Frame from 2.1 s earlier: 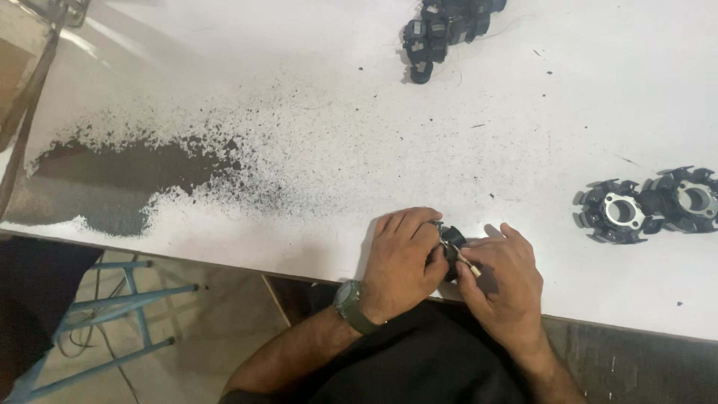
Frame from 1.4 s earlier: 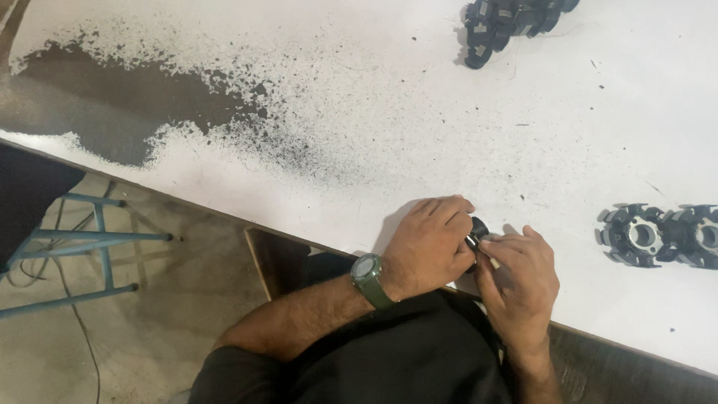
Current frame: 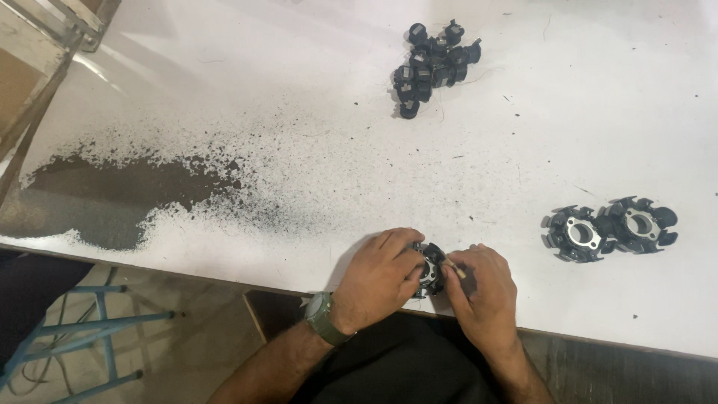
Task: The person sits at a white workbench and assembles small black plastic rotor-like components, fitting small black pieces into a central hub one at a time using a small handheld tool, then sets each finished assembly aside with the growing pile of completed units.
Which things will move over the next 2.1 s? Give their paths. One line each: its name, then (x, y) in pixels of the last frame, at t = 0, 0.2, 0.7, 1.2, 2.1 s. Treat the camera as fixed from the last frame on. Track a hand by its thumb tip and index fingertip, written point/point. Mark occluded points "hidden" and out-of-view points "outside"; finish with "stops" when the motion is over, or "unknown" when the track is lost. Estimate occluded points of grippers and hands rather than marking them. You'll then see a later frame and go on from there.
black rotor with metal hub: (423, 270) (422, 265) (420, 263) (423, 264) (443, 266)
left hand: (419, 271)/(420, 262) (426, 267)/(418, 236) (412, 266)/(418, 252) (416, 251)/(415, 238) (426, 265)/(426, 253)

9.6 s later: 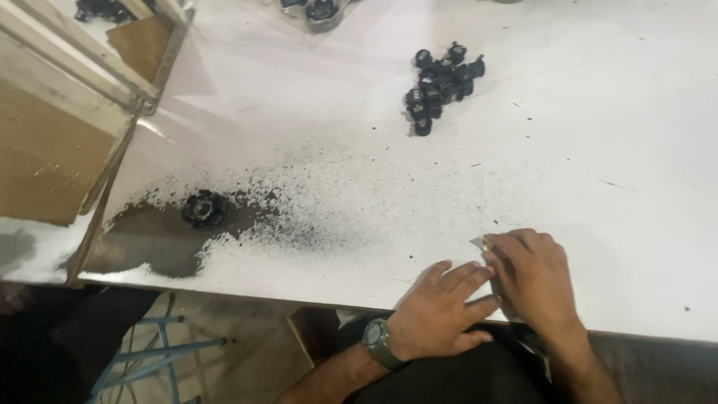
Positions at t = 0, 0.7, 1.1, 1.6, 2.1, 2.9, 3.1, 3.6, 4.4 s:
small blade tool with cream tape: (482, 244) (498, 238) (508, 240) (499, 239) (494, 240) (491, 238) (496, 235) (495, 236) (504, 242)
black rotor with metal hub: (204, 210) (204, 210) (204, 210) (203, 204) (320, 204) (494, 183) (501, 182) (435, 208) (442, 289)
left hand: (481, 334)/(491, 298) (368, 303)/(363, 300) (421, 333)/(416, 313) (154, 170)/(163, 154) (286, 255)/(255, 229) (509, 207)/(497, 133) (533, 204)/(499, 140) (445, 239)/(431, 163) (462, 333)/(479, 302)
right hand: (489, 254)/(490, 236) (498, 247)/(509, 236) (493, 253)/(515, 235) (488, 245)/(510, 229) (486, 253)/(505, 240) (489, 252)/(503, 240) (490, 246)/(504, 234) (490, 256)/(509, 237) (503, 250)/(508, 235)

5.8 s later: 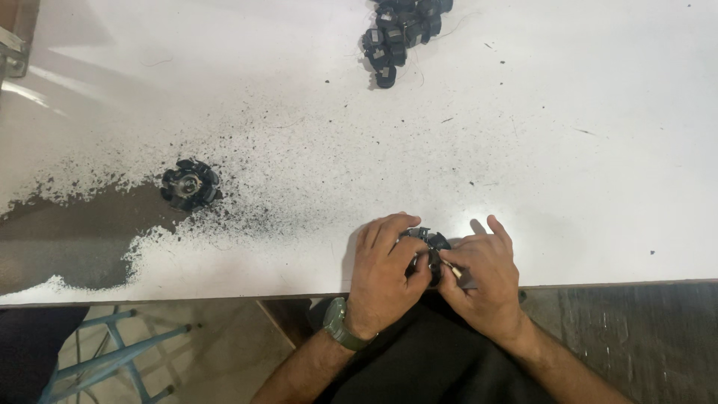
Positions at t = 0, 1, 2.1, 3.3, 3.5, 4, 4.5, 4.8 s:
small blade tool with cream tape: (451, 267) (454, 270) (460, 251) (450, 258) (449, 259) (442, 268) (438, 267) (436, 260)
left hand: (423, 258)/(421, 248) (423, 256)/(419, 249) (409, 244)/(396, 223) (403, 253)/(405, 243) (415, 260)/(417, 248) (411, 249)/(411, 239) (410, 261)/(406, 254) (412, 261)/(408, 256)
right hand: (444, 266)/(446, 255) (445, 267)/(447, 258) (455, 258)/(465, 250) (438, 256)/(444, 246) (440, 258)/(446, 248) (432, 267)/(438, 257) stops

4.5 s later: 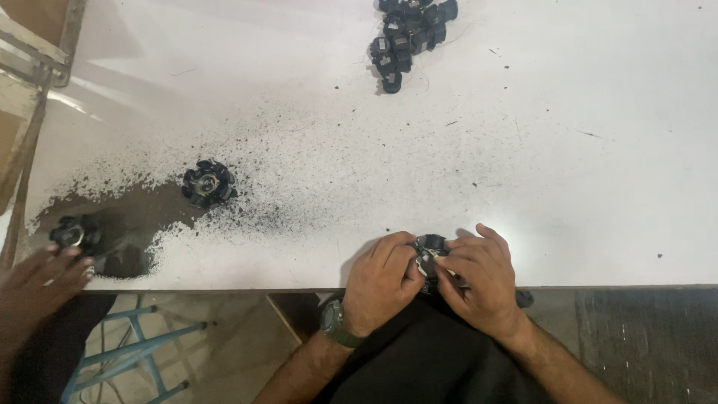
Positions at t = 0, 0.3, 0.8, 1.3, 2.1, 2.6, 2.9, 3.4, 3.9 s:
small blade tool with cream tape: (442, 266) (441, 259) (500, 236) (489, 238) (486, 236) (480, 236) (447, 242) (445, 241) (443, 255)
black rotor with metal hub: (427, 263) (429, 261) (465, 229) (505, 192) stops
black rotor with metal hub: (209, 184) (209, 184) (209, 184) (248, 184) (405, 239) (410, 235) (411, 242) (410, 249) (412, 249)
left hand: (415, 260)/(411, 252) (417, 261)/(413, 255) (380, 240)/(377, 232) (272, 218)/(196, 168) (433, 279)/(393, 209) (415, 240)/(410, 221) (413, 241)/(409, 231) (413, 249)/(409, 242) (414, 251)/(410, 242)
right hand: (438, 267)/(443, 259) (439, 265)/(441, 257) (490, 238)/(502, 230) (487, 243)/(499, 238) (487, 244)/(498, 237) (481, 241)/(492, 232) (443, 246)/(450, 234) (440, 248)/(445, 234) (439, 259)/(441, 246)

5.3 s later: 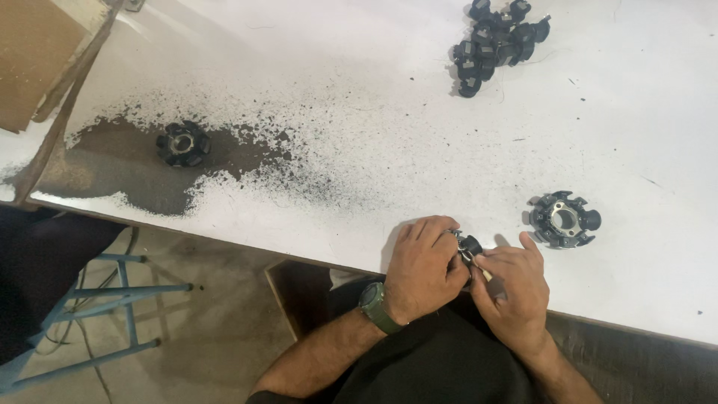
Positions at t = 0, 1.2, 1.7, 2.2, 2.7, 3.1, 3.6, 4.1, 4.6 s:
small blade tool with cream tape: (480, 268) (486, 260) (485, 271) (479, 266) (474, 275) (472, 274) (473, 277) (487, 268) (542, 244)
black rotor with metal hub: (455, 258) (454, 258) (460, 264) (460, 265) (456, 269) (456, 268) (458, 266) (483, 257) (484, 256)
left hand: (455, 257)/(453, 246) (444, 246)/(446, 237) (451, 249)/(452, 238) (450, 253)/(451, 242) (441, 263)/(440, 256) (443, 264)/(441, 257) (428, 260)/(427, 258) (347, 223)/(346, 215) (458, 276)/(416, 201)
right hand: (475, 269)/(481, 259) (479, 258)/(489, 250) (477, 270)/(486, 263) (471, 266)/(477, 258) (466, 272)/(473, 265) (464, 273)/(472, 267) (467, 273)/(475, 271) (480, 273)/(486, 266) (535, 257)/(545, 251)

